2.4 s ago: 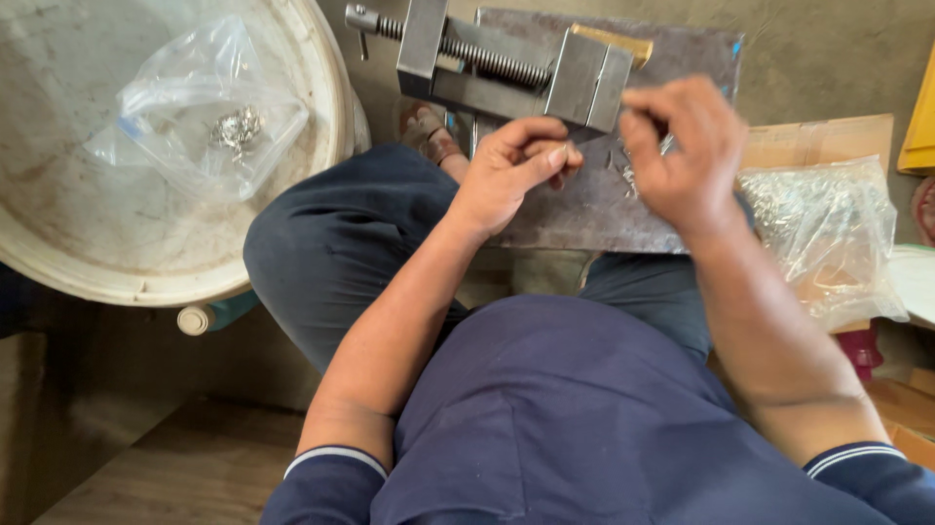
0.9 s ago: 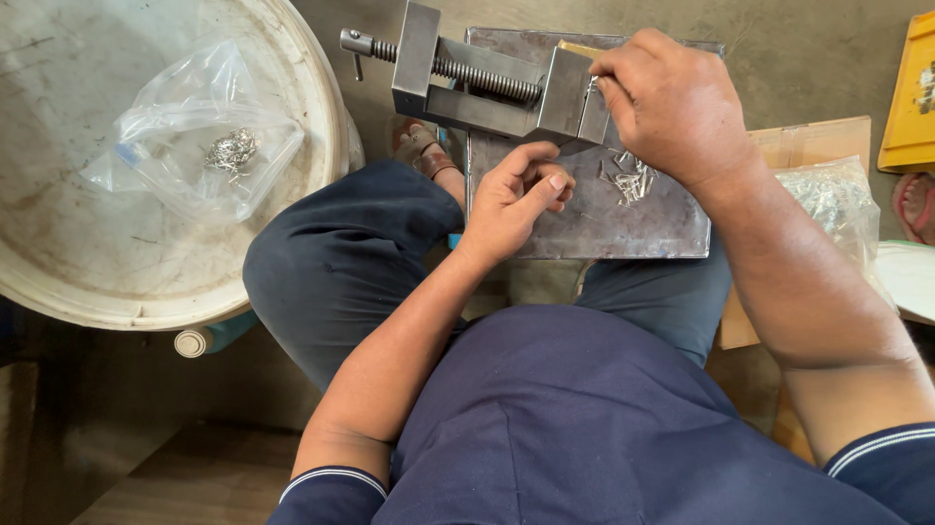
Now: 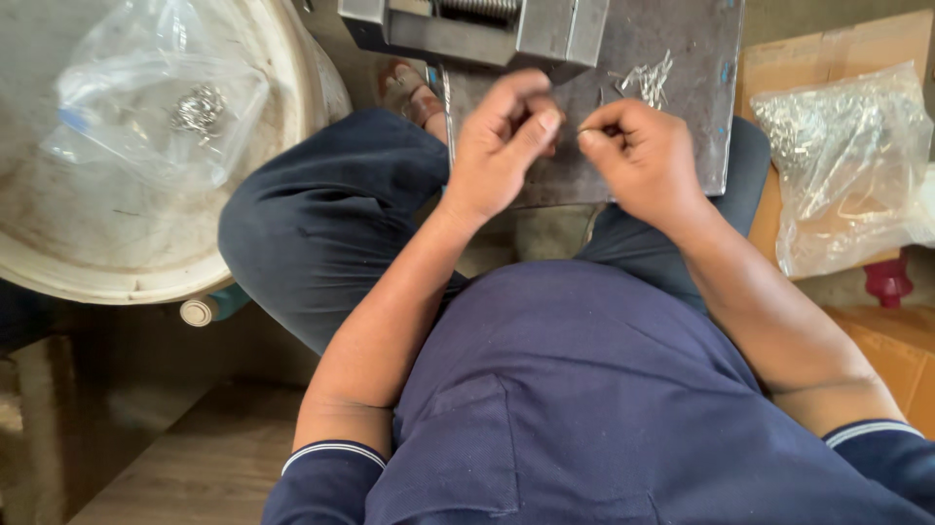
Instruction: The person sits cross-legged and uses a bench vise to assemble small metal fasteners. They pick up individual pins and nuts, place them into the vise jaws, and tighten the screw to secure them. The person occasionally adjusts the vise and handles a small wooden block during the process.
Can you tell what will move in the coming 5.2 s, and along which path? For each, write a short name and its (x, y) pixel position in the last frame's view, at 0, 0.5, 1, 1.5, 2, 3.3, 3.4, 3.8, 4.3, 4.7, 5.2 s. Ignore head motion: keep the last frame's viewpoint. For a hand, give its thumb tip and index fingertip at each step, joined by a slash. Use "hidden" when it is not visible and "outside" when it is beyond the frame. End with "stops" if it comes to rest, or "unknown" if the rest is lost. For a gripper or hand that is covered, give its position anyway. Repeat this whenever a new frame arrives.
small bent metal pin: (580, 131) (578, 126) (596, 103) outside hidden hidden hidden hidden hidden hidden hidden
small bent metal pin: hidden hidden hidden hidden hidden hidden hidden hidden hidden (628, 153) (673, 104)
left hand: (554, 118)/(554, 86) (571, 149)/(576, 139) (572, 151)/(573, 125) (578, 152)/(576, 127) (570, 146)/(568, 122) (580, 154)/(575, 132) (589, 158)/(583, 136) (623, 168)/(621, 123) (640, 183)/(633, 178) (623, 166)/(612, 178) (646, 143)/(643, 141)
right hand: (587, 135)/(588, 129) (595, 124)/(590, 120) (605, 98)/(614, 95) outside (659, 35)/(658, 22) (584, 168)/(596, 152) (595, 170)/(605, 157) (656, 140)/(645, 149) (650, 149)/(643, 166) (633, 163)/(625, 153) (694, 98)/(697, 91)

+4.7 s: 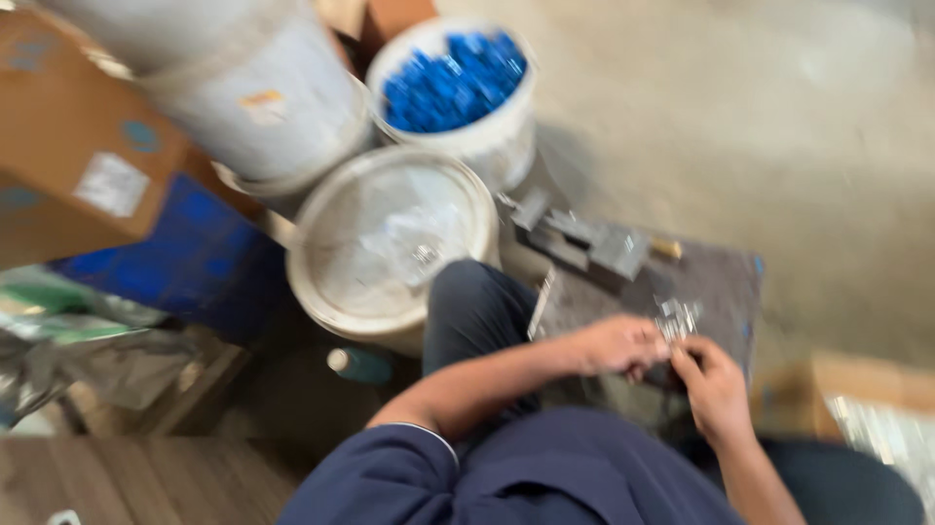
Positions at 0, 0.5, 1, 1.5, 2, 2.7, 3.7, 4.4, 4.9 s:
small bent metal pin: (672, 346) (692, 309) (702, 260) hidden hidden hidden hidden hidden hidden
small bent metal pin: hidden hidden hidden hidden hidden (694, 346) (685, 329) (693, 275) (695, 266)
left hand: (665, 350)/(659, 360) (676, 330)/(677, 333) (680, 326)/(684, 327) (680, 324)/(685, 326) (677, 315)/(683, 314) (673, 314)/(679, 313) (682, 334)/(688, 337) (675, 328)/(683, 323) (681, 334)/(688, 326)
right hand: (677, 355)/(673, 349) (706, 308)/(708, 305) (715, 260)/(717, 259) (719, 272)/(714, 264) (740, 319)/(739, 316) (710, 350)/(712, 344) (694, 322)/(696, 323) (702, 271)/(711, 275) (702, 264)/(712, 269)

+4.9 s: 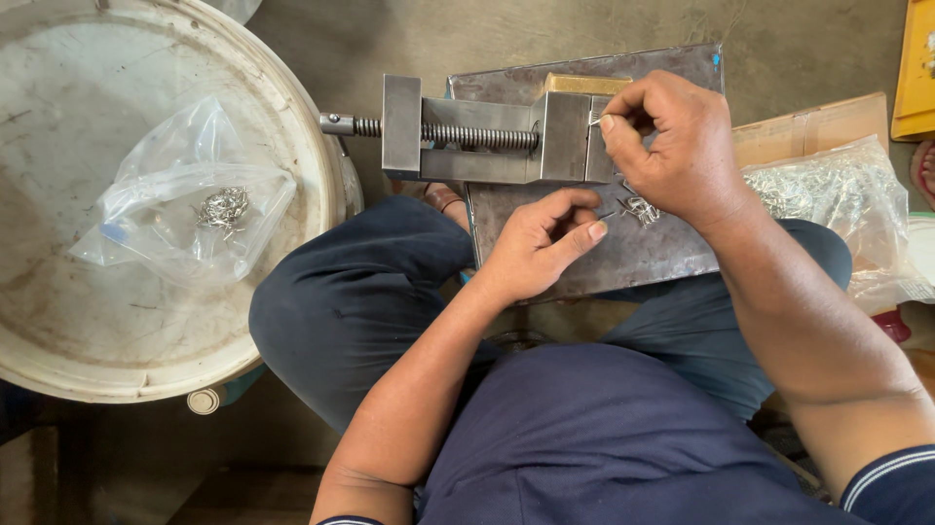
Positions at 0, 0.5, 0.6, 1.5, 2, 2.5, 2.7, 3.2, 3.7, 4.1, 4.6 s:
small bent metal pin: hidden hidden hidden (594, 207) (612, 205) (595, 217) (623, 154) (596, 121) hidden hidden hidden
small bent metal pin: hidden hidden hidden hidden hidden hidden hidden hidden hidden (610, 176) (599, 211)
left hand: (600, 231)/(599, 207) (602, 233)/(600, 206) (600, 233)/(597, 207) (582, 211)/(584, 192) (586, 218)/(592, 203) (581, 215)/(587, 230) (585, 218)/(593, 209) (595, 231)/(597, 209) (584, 223)/(585, 204) (590, 224)/(590, 201) (594, 223)/(595, 227)
right hand: (606, 119)/(620, 122) (603, 119)/(611, 118) (602, 124)/(610, 119) (604, 217)/(605, 210) (618, 205)/(618, 210) (605, 217)/(606, 209) (626, 157)/(630, 155) (607, 121)/(608, 118) (627, 164)/(632, 161) (619, 180)/(619, 179) (618, 204)/(613, 203)

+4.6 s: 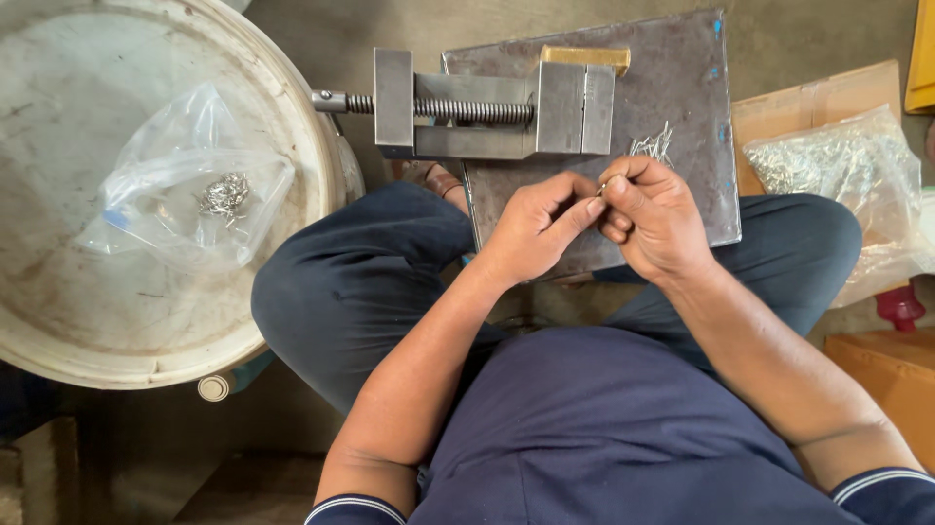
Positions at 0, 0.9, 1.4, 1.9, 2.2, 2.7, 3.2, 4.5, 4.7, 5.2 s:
small bent metal pin: (600, 190) (584, 103) (579, 105) hidden hidden hidden hidden hidden hidden hidden
small bent metal pin: hidden hidden hidden hidden hidden hidden (602, 203) (615, 189) (622, 128) (606, 124)
left hand: (595, 203)/(596, 207) (589, 209)/(590, 192) (591, 209)/(593, 191) (585, 210)/(588, 190) (580, 215)/(583, 194) (586, 217)/(584, 197) (583, 215)/(578, 196) (604, 213)/(600, 198) stops
right hand: (619, 182)/(615, 182) (597, 99)/(608, 99) (594, 106)/(600, 100) (578, 165)/(585, 121) (566, 174)/(578, 120) (650, 199)/(663, 177) (616, 202)/(616, 197) (631, 181)/(632, 174) (635, 128)/(645, 127) (624, 124)/(626, 120)

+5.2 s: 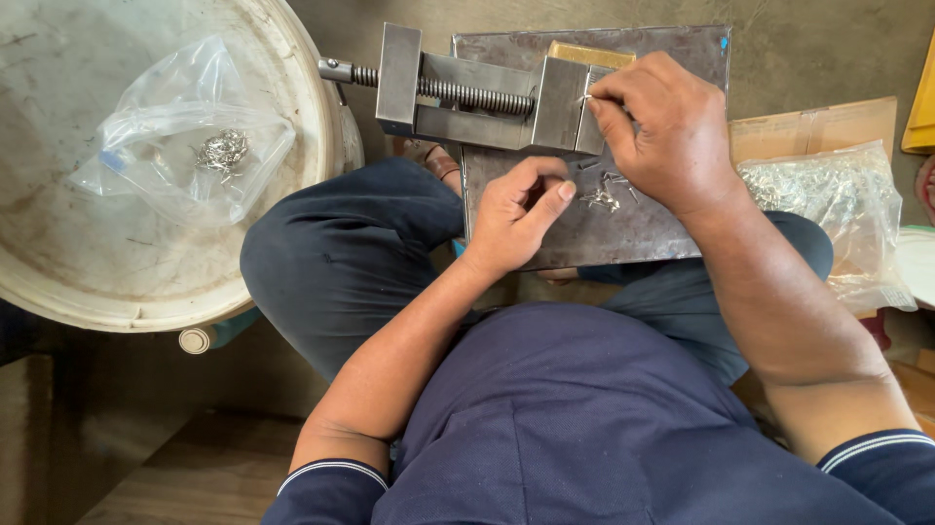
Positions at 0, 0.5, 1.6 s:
left hand: (570, 189)/(567, 180) (549, 173)/(550, 162) (535, 166)/(538, 158)
right hand: (601, 100)/(603, 95) (607, 159)/(612, 156) (592, 185)/(596, 179)

